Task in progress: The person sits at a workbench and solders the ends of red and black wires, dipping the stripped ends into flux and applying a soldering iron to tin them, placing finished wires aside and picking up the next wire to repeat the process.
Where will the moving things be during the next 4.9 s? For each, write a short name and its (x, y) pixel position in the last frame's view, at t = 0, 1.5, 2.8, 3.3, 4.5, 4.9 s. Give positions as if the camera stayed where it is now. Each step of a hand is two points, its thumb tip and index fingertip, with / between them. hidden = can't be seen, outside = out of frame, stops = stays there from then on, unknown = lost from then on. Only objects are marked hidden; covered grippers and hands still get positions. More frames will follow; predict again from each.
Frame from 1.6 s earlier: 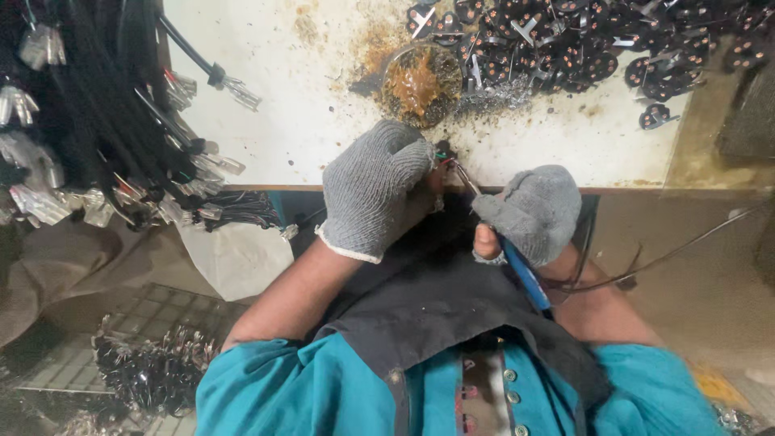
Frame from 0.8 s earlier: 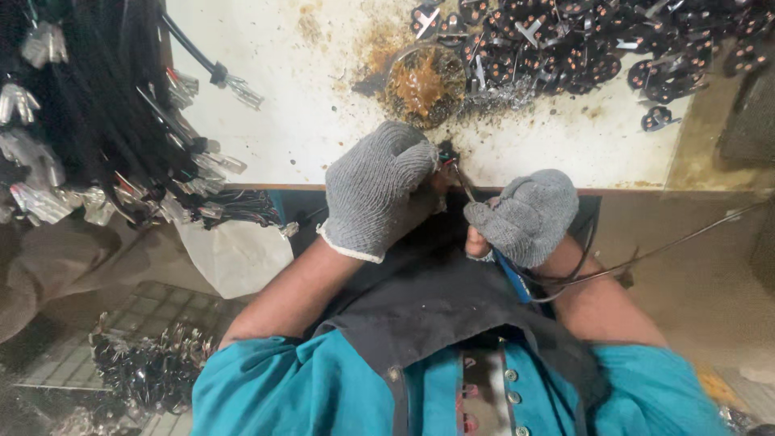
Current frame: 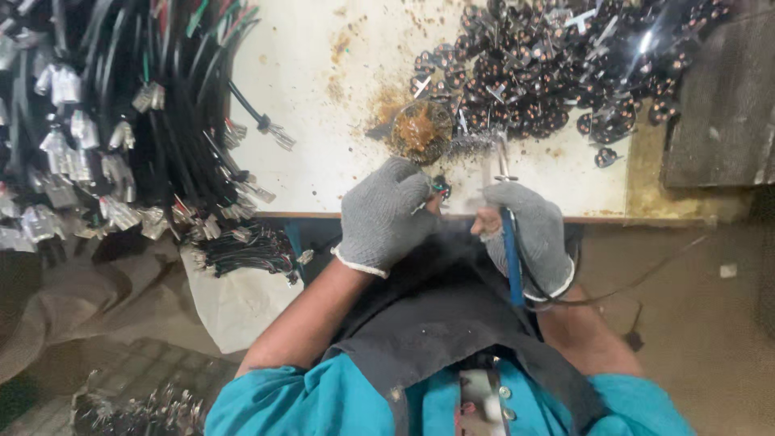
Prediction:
blue-handled soldering iron: (510, 236) (492, 226) (595, 178) (593, 164) (502, 234) (508, 225)
left hand: (438, 197)/(421, 197) (434, 195)/(428, 192) (452, 262)/(438, 243) (436, 238)/(429, 229) (435, 251)/(428, 225) (425, 252)/(435, 224)
right hand: (480, 206)/(485, 193) (457, 206)/(462, 195) (544, 157)/(595, 142) (535, 143)/(562, 125) (457, 220)/(463, 216) (452, 212)/(460, 208)

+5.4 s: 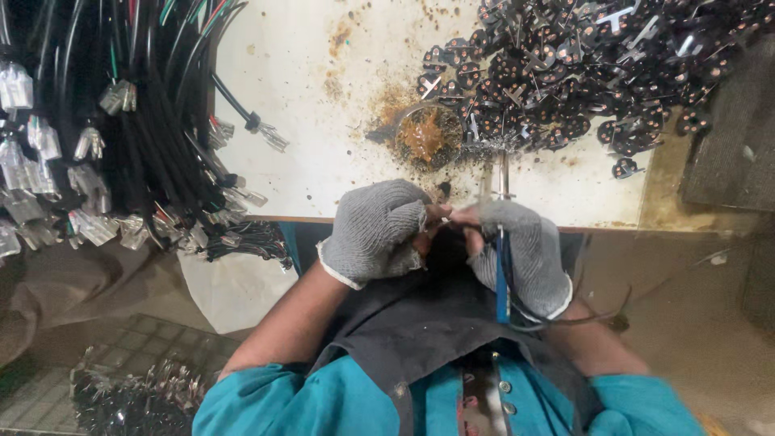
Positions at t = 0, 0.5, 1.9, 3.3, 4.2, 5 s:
blue-handled soldering iron: (503, 242) (514, 223) (499, 211) (546, 249) (541, 250) (539, 245)
small black contact disc: (444, 217) (469, 185) (448, 189) (448, 195) stops
left hand: (427, 234)/(443, 213) (435, 230)/(437, 212) (189, 125)/(145, 97) (453, 254)/(444, 237) (451, 250)/(444, 242) (449, 241)/(437, 235)
right hand: (463, 221)/(461, 210) (474, 192)/(478, 182) (447, 196)/(466, 190) (470, 245)/(479, 236) stops

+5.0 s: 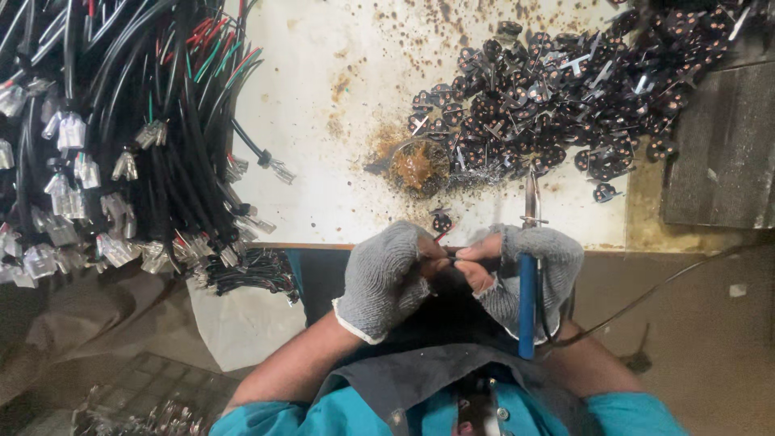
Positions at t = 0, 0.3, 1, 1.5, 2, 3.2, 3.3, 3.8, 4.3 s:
blue-handled soldering iron: (528, 266) (531, 252) (530, 260) (522, 251) (498, 243) (503, 284) (502, 288) (492, 300) (494, 302)
black cable with red and green wires: (443, 256) (441, 263) (437, 258) (434, 264) (377, 193) (424, 242) stops
left hand: (444, 265)/(431, 259) (447, 274)/(438, 258) (438, 269)/(433, 259) (440, 270)/(435, 259) (394, 193)/(377, 192) (421, 256)/(419, 240) (420, 256)/(411, 244) (420, 253)/(413, 240) (419, 254)/(418, 236)
right hand: (459, 267)/(468, 258) (469, 269)/(482, 258) (461, 261)/(468, 255) (458, 261)/(466, 250) (449, 232)/(474, 228) (469, 304)/(478, 260) (470, 302)/(481, 268) (470, 292)/(466, 276) (472, 296)/(471, 278)

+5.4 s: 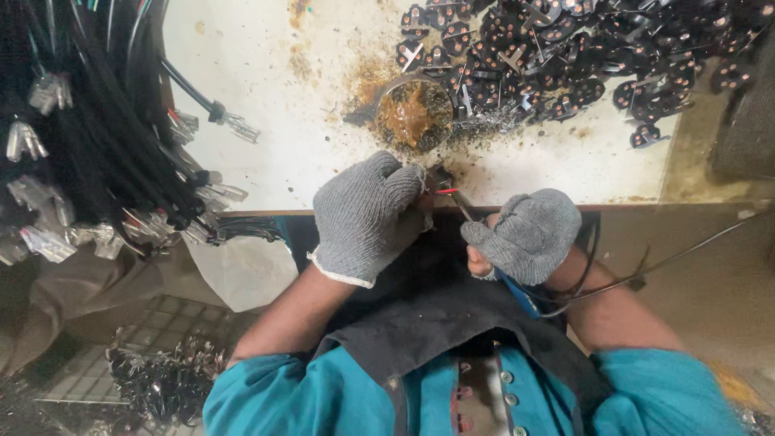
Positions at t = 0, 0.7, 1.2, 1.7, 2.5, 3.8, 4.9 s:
blue-handled soldering iron: (494, 254) (493, 256) (509, 253) (526, 210) (539, 243) (535, 238) (533, 209)
black cable with red and green wires: (436, 191) (439, 192) (437, 190) (438, 193) (430, 208) (432, 234) (338, 121)
small black contact disc: (441, 178) (441, 178) (441, 178) (440, 178) (440, 179) (426, 173) (330, 57)
left hand: (428, 190)/(412, 193) (426, 199)/(415, 196) (425, 194)/(412, 195) (427, 196)/(413, 194) (418, 199)/(421, 185) (439, 242)/(434, 229) (363, 127)/(349, 125)
right hand: (472, 251)/(475, 246) (463, 238)/(482, 261) (476, 238)/(484, 228) (467, 198)/(488, 182) (461, 212)/(467, 227) (462, 236)/(461, 232) (473, 187)/(478, 177)

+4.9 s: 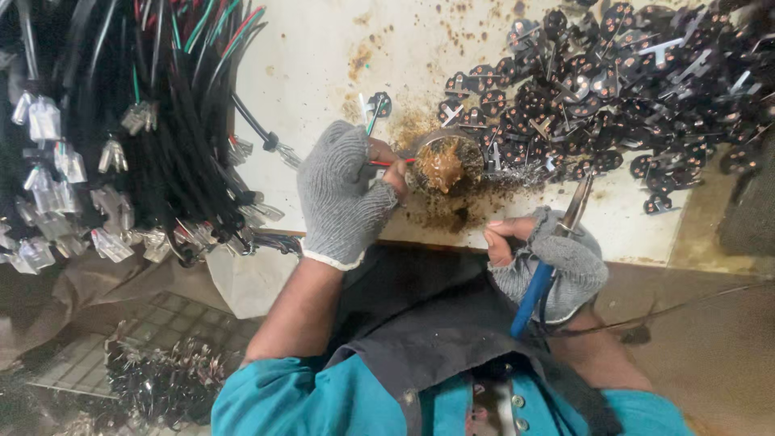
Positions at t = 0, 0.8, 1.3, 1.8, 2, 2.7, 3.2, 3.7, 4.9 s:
blue-handled soldering iron: (550, 260) (501, 277) (549, 271) (512, 253) (509, 254) (503, 256) (513, 276) (510, 291) (504, 293)
black cable with red and green wires: (378, 161) (392, 262) (440, 278) (448, 226) (448, 226) (446, 222) (446, 222) (448, 222) (450, 228)
small black contact disc: (379, 105) (417, 218) (474, 244) (459, 226) (459, 227) (455, 223) (456, 222) (458, 217) (460, 217)
left hand: (400, 168)/(387, 165) (409, 276)/(393, 266) (451, 301)/(446, 291) (440, 247)/(436, 237) (442, 245)/(438, 235) (440, 237)/(436, 233) (440, 237)/(439, 229) stops
right hand: (495, 232)/(500, 224) (470, 252)/(475, 251) (470, 251)/(489, 229) (463, 233)/(476, 221) (462, 238)/(472, 224) (462, 237)/(474, 228) (464, 283)/(488, 238) (484, 279)/(489, 260) (478, 283)/(470, 264)

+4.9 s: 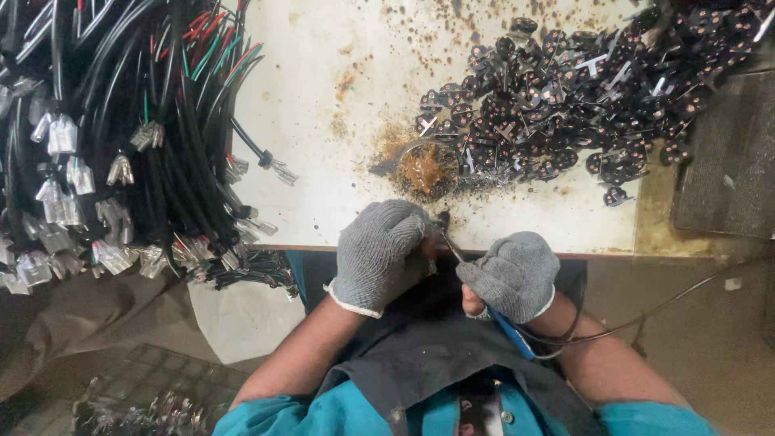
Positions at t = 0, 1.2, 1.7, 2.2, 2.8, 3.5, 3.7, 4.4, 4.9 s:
blue-handled soldering iron: (490, 298) (500, 257) (497, 248) (488, 253) (491, 254) (569, 272) (648, 260) (591, 247) (594, 246)
black cable with red and green wires: (434, 234) (431, 228) (431, 226) (431, 226) (390, 260) hidden hidden hidden hidden
small black contact disc: (615, 196) (615, 196) (615, 196) (615, 196) (615, 196) (615, 196) (617, 194) (541, 200) (540, 204)
left hand: (426, 242)/(425, 231) (429, 237)/(421, 232) (426, 246)/(421, 238) (427, 245)/(421, 235) (366, 282)/(363, 264) outside (526, 375)/(533, 358) (475, 206)/(508, 172) (720, 24)/outside
right hand: (465, 291)/(455, 273) (466, 238)/(465, 229) (455, 243)/(450, 230) (453, 239)/(443, 226) (454, 239)/(451, 229) (517, 248)/(518, 224) (608, 222)/(627, 219) (544, 207)/(569, 213) (541, 213)/(551, 214)

